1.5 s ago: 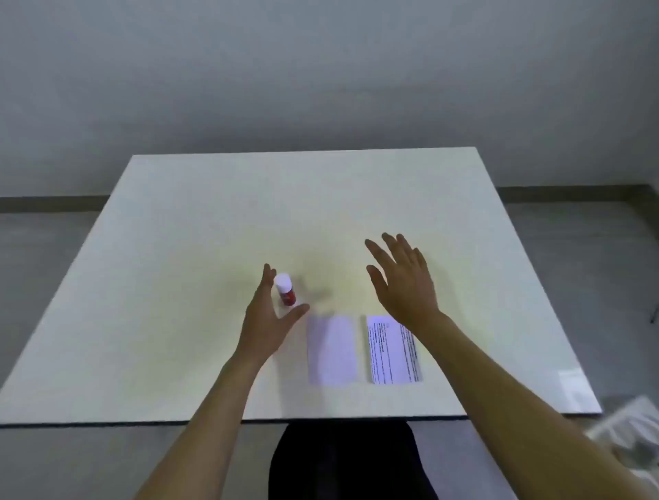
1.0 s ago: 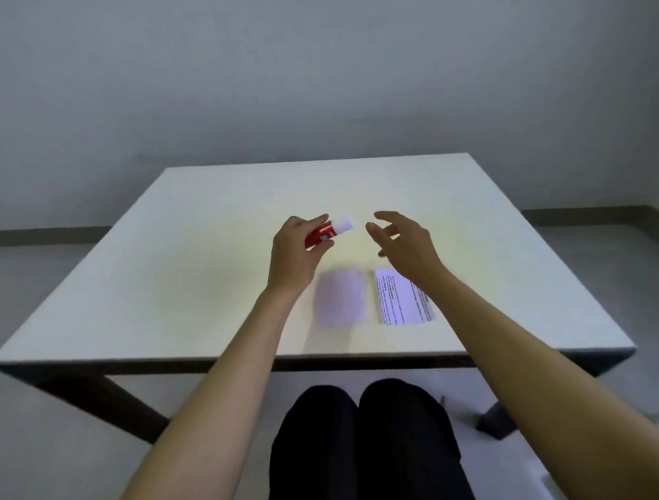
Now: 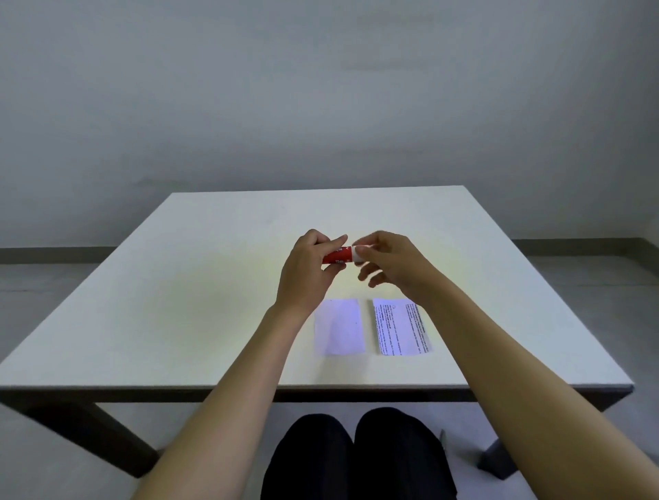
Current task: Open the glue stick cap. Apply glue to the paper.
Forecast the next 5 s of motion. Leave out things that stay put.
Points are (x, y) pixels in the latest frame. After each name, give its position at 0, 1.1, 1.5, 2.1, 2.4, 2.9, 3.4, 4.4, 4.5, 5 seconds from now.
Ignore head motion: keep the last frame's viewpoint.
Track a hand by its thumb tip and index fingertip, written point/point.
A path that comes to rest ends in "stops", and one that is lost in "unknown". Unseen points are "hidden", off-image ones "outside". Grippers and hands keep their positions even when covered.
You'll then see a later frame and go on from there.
red glue stick: (338, 255) (326, 257) (341, 248) (344, 253) (347, 257) (346, 256) (349, 291) (341, 317) (348, 314) (366, 317)
white glue stick cap: (359, 254) (419, 270) (437, 275) stops
left hand: (342, 260)/(345, 231) (330, 251)/(328, 247) (347, 242)/(343, 236) (350, 247)/(347, 239) (355, 254)/(352, 246) (351, 254)/(351, 245) (329, 335)/(325, 291) (329, 344)/(324, 291) stops
right hand: (357, 246)/(354, 252) (413, 268)/(430, 236) (364, 251)/(352, 270) (362, 251)/(351, 269) (371, 245)/(363, 285) (364, 245)/(346, 261) (349, 288)/(346, 296) (335, 322)/(333, 322) (342, 317)/(340, 319) (360, 320)/(356, 319)

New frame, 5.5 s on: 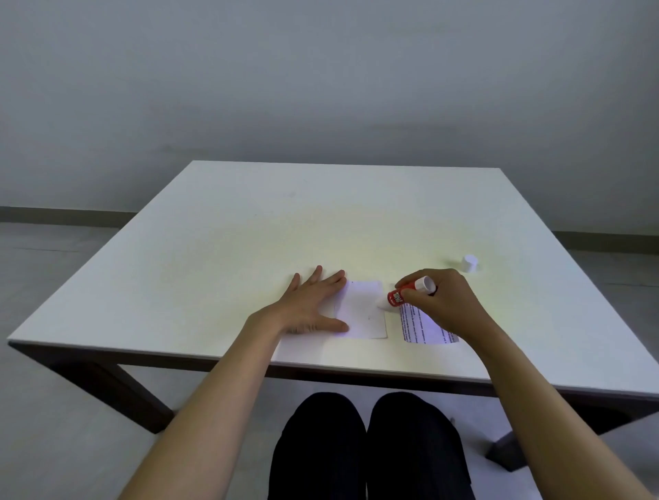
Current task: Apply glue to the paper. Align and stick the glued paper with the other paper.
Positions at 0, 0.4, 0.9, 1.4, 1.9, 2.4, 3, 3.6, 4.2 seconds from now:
red glue stick: (407, 293) (398, 275) (388, 285) (386, 288) (401, 265) (358, 247) (316, 241) stops
blank white paper: (360, 309) (360, 309) (360, 309) (360, 309) (360, 309) (360, 309) (357, 305) (335, 315) (415, 259)
left hand: (348, 325)/(345, 274) (347, 325)/(346, 273) (348, 328)/(345, 274) (348, 330)/(344, 274) (350, 309)/(344, 267) (359, 240)/(358, 238) (319, 234)/(320, 242) (306, 224)/(272, 207) (390, 276)/(392, 277)
right hand: (400, 295)/(394, 295) (391, 276)/(387, 277) (379, 286)/(378, 285) (381, 288)/(379, 286) (409, 273)/(396, 267) (376, 282)/(380, 269) (320, 353)/(341, 327) (356, 327)/(355, 334) (458, 279)/(450, 283)

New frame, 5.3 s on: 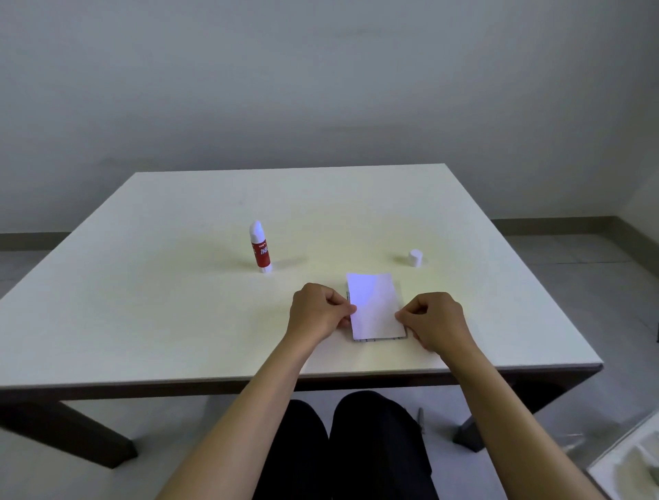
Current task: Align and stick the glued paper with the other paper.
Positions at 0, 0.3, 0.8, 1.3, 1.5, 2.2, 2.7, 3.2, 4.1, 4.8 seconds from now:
blank white paper: (375, 306) (375, 308) (375, 310) (373, 312) (361, 311) (368, 312) (370, 312) (366, 313) (370, 312) (349, 311)
left hand: (352, 308)/(352, 314) (351, 310)/(350, 317) (350, 314)/(347, 319) (366, 323)/(365, 284) (352, 320)/(351, 279) (357, 322)/(359, 283) (360, 323)/(362, 283) (362, 323)/(361, 282) (342, 308)/(334, 305) (318, 311)/(317, 307)
right hand: (400, 314)/(404, 323) (402, 317)/(407, 326) (404, 317)/(406, 323) (394, 315)/(384, 302) (373, 320)/(372, 296) (392, 297)/(415, 254) (400, 286)/(425, 257) (385, 327)/(378, 298) (387, 324)/(384, 295) (390, 314)/(385, 326)

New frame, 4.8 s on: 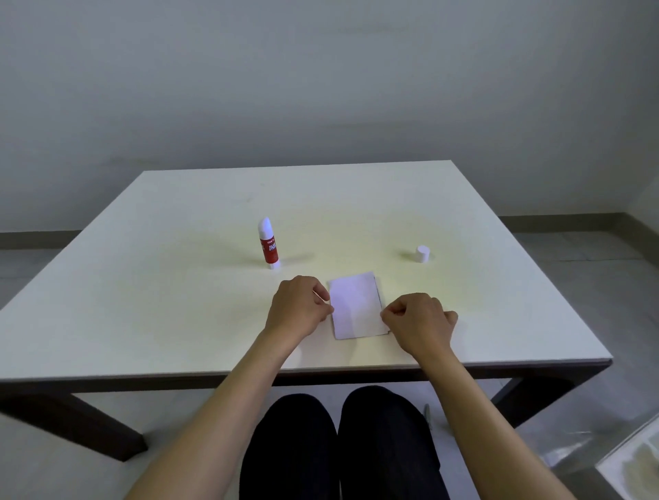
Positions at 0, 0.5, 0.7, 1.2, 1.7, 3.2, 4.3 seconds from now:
blank white paper: (357, 306) (344, 306) stops
left hand: (326, 307)/(326, 302) (319, 310)/(323, 300) (327, 316)/(325, 302) (331, 317)/(332, 289) (331, 325)/(332, 284) (330, 322)/(330, 279) (333, 326)/(329, 275)
right hand: (398, 310)/(394, 321) (380, 310)/(382, 311) (377, 308)/(377, 304) (389, 326)/(376, 314) (353, 333)/(340, 297) (356, 349)/(339, 310) (341, 321)/(326, 286)

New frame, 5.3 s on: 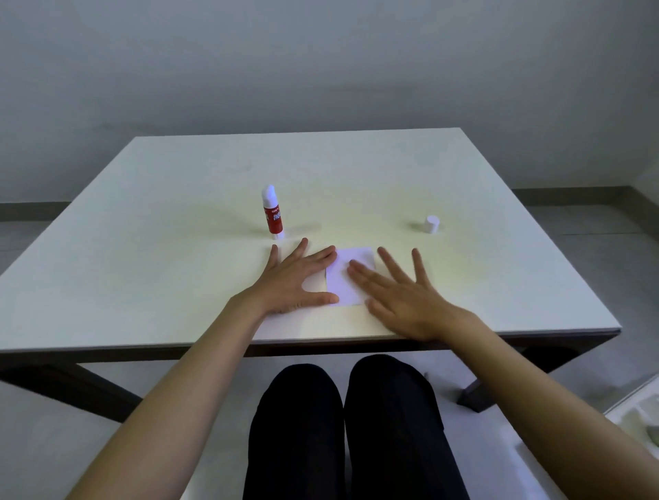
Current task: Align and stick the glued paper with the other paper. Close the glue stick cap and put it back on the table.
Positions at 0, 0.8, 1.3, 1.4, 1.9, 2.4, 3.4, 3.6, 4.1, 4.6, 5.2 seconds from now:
red glue stick: (273, 215) (273, 215) (273, 215) (273, 215) (273, 215) (295, 210) (340, 205) (347, 204) (334, 212) (317, 219) (320, 224)
white glue stick cap: (431, 224) (431, 224) (431, 224) (431, 224) (431, 224) (431, 224) (431, 224) (431, 224) (431, 224) (405, 216) (359, 203)
left hand: (338, 296)/(336, 249) (339, 295)/(335, 247) (338, 295)/(335, 249) (337, 295)/(336, 249) (277, 210)/(246, 190) (296, 201)/(300, 221) (342, 193)/(348, 190) (347, 191)/(350, 187) (340, 194)/(327, 201) (330, 229)/(323, 213) (330, 234)/(327, 213)
right hand: (367, 296)/(349, 261) (362, 274)/(355, 242) (367, 280)/(354, 246) (366, 278)/(355, 243) (452, 242)/(430, 247) (415, 250)/(398, 250) (360, 215)/(347, 229) (342, 235)/(366, 223) (338, 242)/(356, 241) (411, 221)/(427, 192) (356, 208)/(355, 196)

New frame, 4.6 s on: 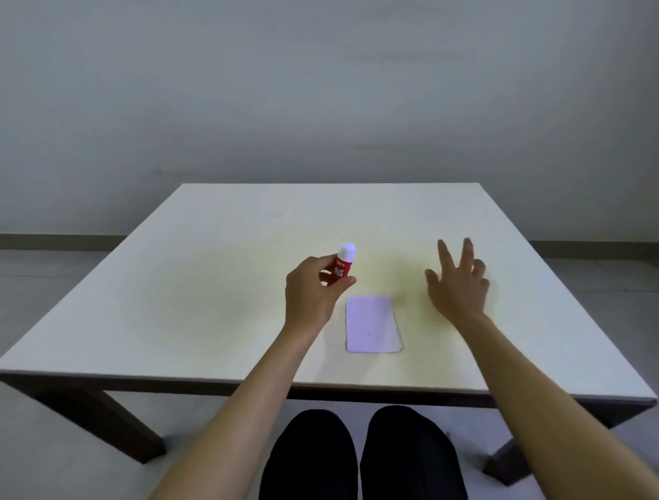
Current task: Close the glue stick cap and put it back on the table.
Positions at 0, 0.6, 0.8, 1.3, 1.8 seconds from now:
red glue stick: (341, 267) (343, 272) (346, 274) (345, 284) (351, 280)
white glue stick cap: (423, 269) (380, 257) (376, 261) (364, 276) (371, 275)
left hand: (352, 277)/(346, 261) (352, 282)/(350, 262) (353, 283)/(353, 264) (353, 291)/(351, 275) (362, 288)/(360, 271)
right hand: (430, 272)/(445, 245) (377, 259)/(376, 249) (375, 262)/(372, 252) (364, 266)/(368, 277) (367, 252)/(389, 281)

